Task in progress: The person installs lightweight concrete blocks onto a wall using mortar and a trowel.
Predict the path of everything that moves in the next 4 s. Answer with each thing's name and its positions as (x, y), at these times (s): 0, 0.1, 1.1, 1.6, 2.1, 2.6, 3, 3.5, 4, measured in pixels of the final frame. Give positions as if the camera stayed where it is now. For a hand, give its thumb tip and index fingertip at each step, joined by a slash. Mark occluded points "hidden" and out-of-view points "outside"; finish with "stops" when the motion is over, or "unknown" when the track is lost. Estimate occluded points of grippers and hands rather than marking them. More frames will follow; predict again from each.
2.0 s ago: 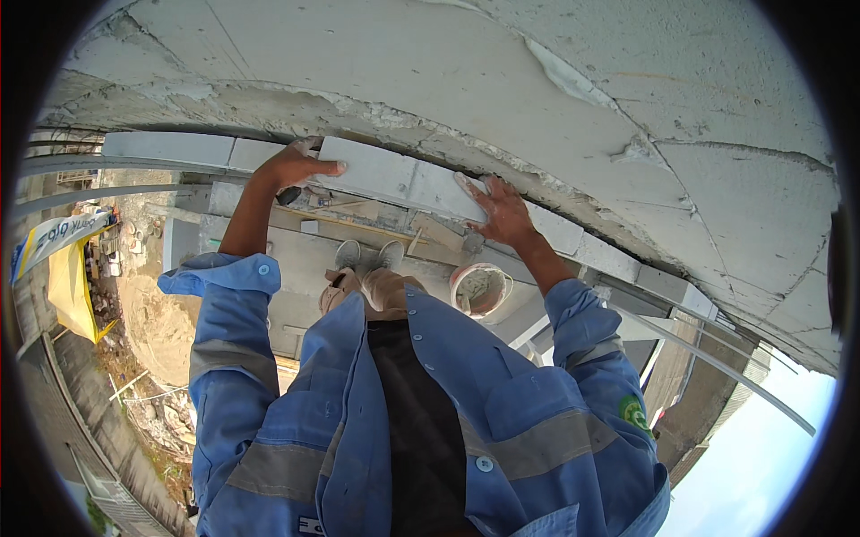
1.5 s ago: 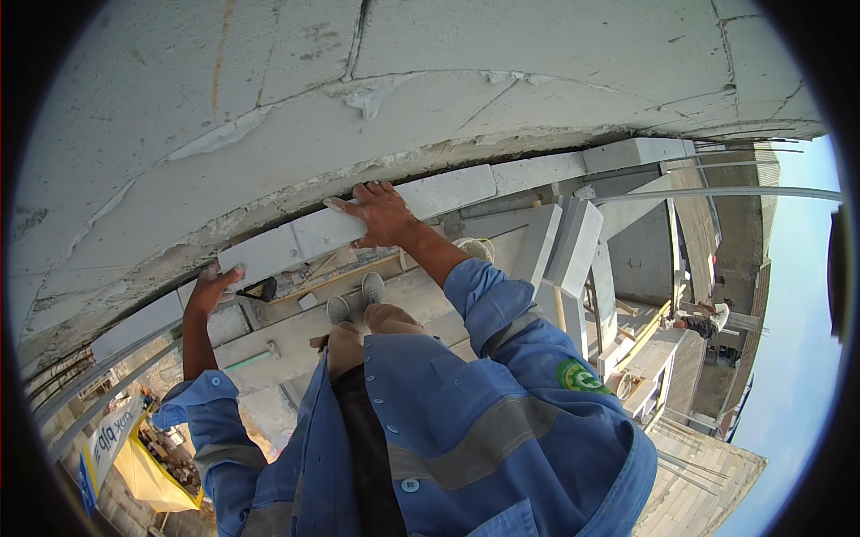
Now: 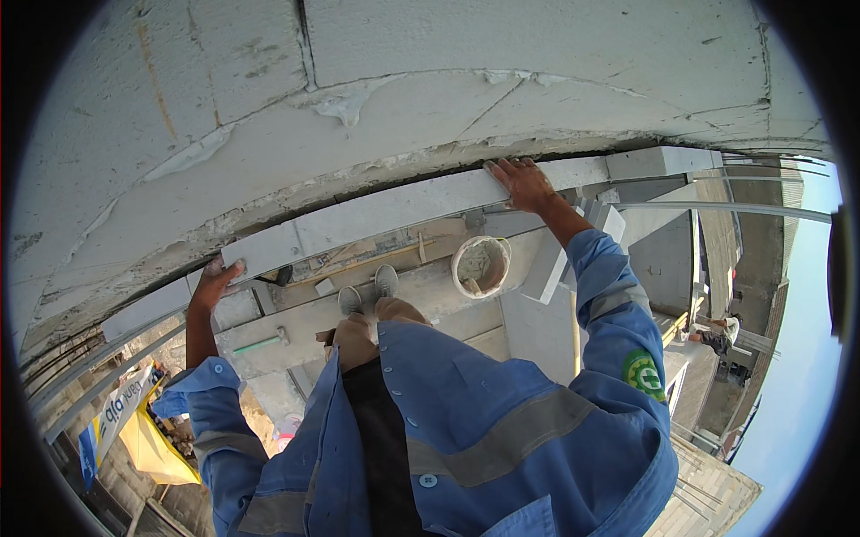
left hand: (239, 263)/(234, 249) (239, 264)/(235, 251) (247, 262)/(244, 252) (251, 264)/(250, 253) (250, 265)/(250, 255) (254, 263)/(254, 254) (242, 267)/(243, 257) stops

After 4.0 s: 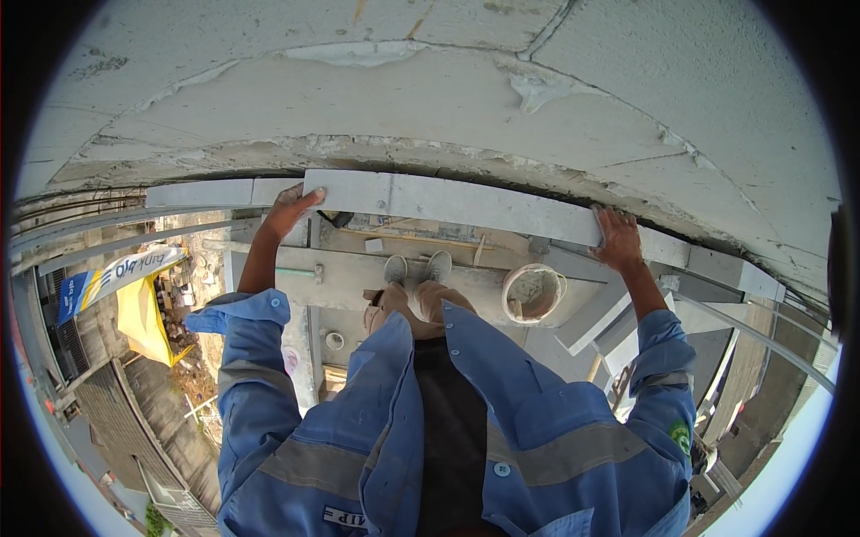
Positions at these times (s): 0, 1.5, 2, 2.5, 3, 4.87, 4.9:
hammer with green handle: (297, 273) (313, 272) (313, 285) (363, 299) (420, 320) (407, 214) (405, 214)
left hand: (321, 192)/(324, 188) (330, 277)/(326, 271) (304, 288)/(307, 281) (292, 289)/(309, 286) (377, 194)/(394, 163) stops
right hand: (593, 251)/(596, 207) (404, 301)/(420, 291) (339, 296)/(343, 270) (344, 308)/(350, 291) (436, 299)/(431, 302) (379, 242)/(411, 237) (377, 239)/(411, 233)

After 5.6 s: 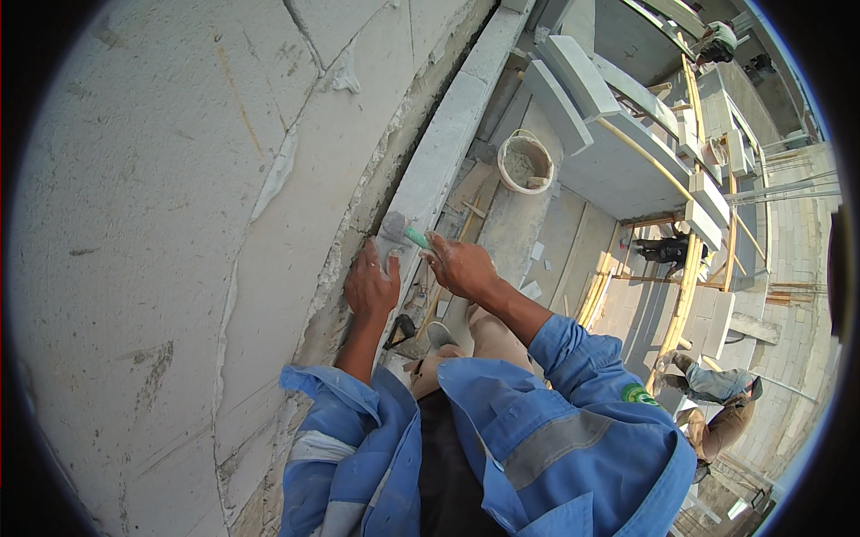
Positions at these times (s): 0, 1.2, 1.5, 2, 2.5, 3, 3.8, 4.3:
hammer with green handle: (418, 239) (470, 113) (473, 105) (465, 143) (425, 251) (436, 259) (415, 278) (405, 284)
left hand: (393, 257)/(369, 241) (393, 261)/(370, 242) (394, 262)/(369, 242) (393, 261)/(369, 240) (392, 261)/(368, 240) (393, 257)/(368, 239) (368, 287)/(354, 266) (372, 284)/(360, 266)
right hand: (426, 258)/(432, 237) (470, 125)/(481, 120) (472, 118)/(483, 116) (465, 160)/(474, 147) (432, 270)/(436, 246) (442, 281)/(448, 258) (425, 300)/(423, 271) (413, 301)/(416, 276)

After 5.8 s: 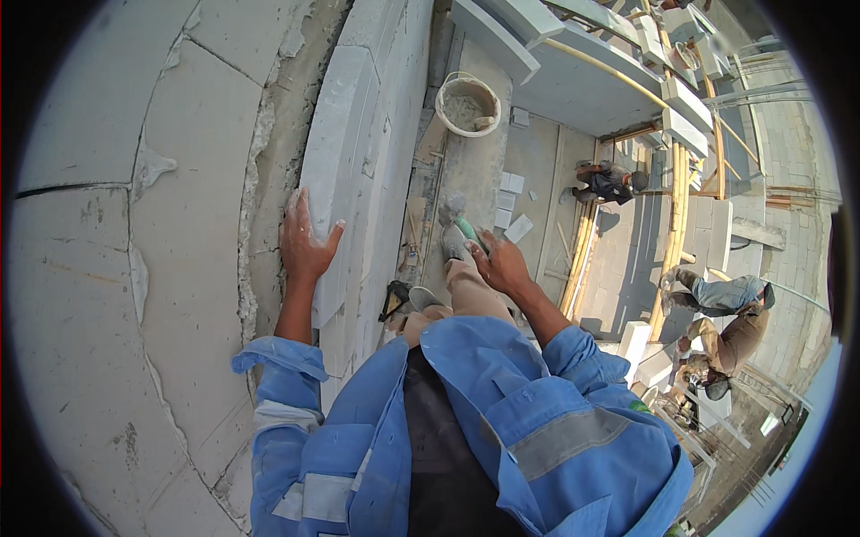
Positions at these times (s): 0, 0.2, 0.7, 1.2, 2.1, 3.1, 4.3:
hammer with green handle: (468, 231) (436, 168) (338, 135) (351, 212) (478, 345) (467, 192) (467, 192)
short lightweight concrete block: hidden hidden hidden hidden hidden (513, 218) (510, 181)
left hand: (337, 226)/(302, 190) (336, 226)/(304, 191) (336, 238)/(308, 200) (318, 232)/(292, 200) (298, 225)/(273, 194) (195, 244)/(194, 229) (290, 257)/(256, 252)
right hand: (472, 248)/(480, 236) (443, 185)/(448, 168) (348, 144)/(348, 125) (362, 235)/(364, 210) (482, 327)/(476, 333) (462, 259)/(466, 266) (501, 199)/(529, 193)

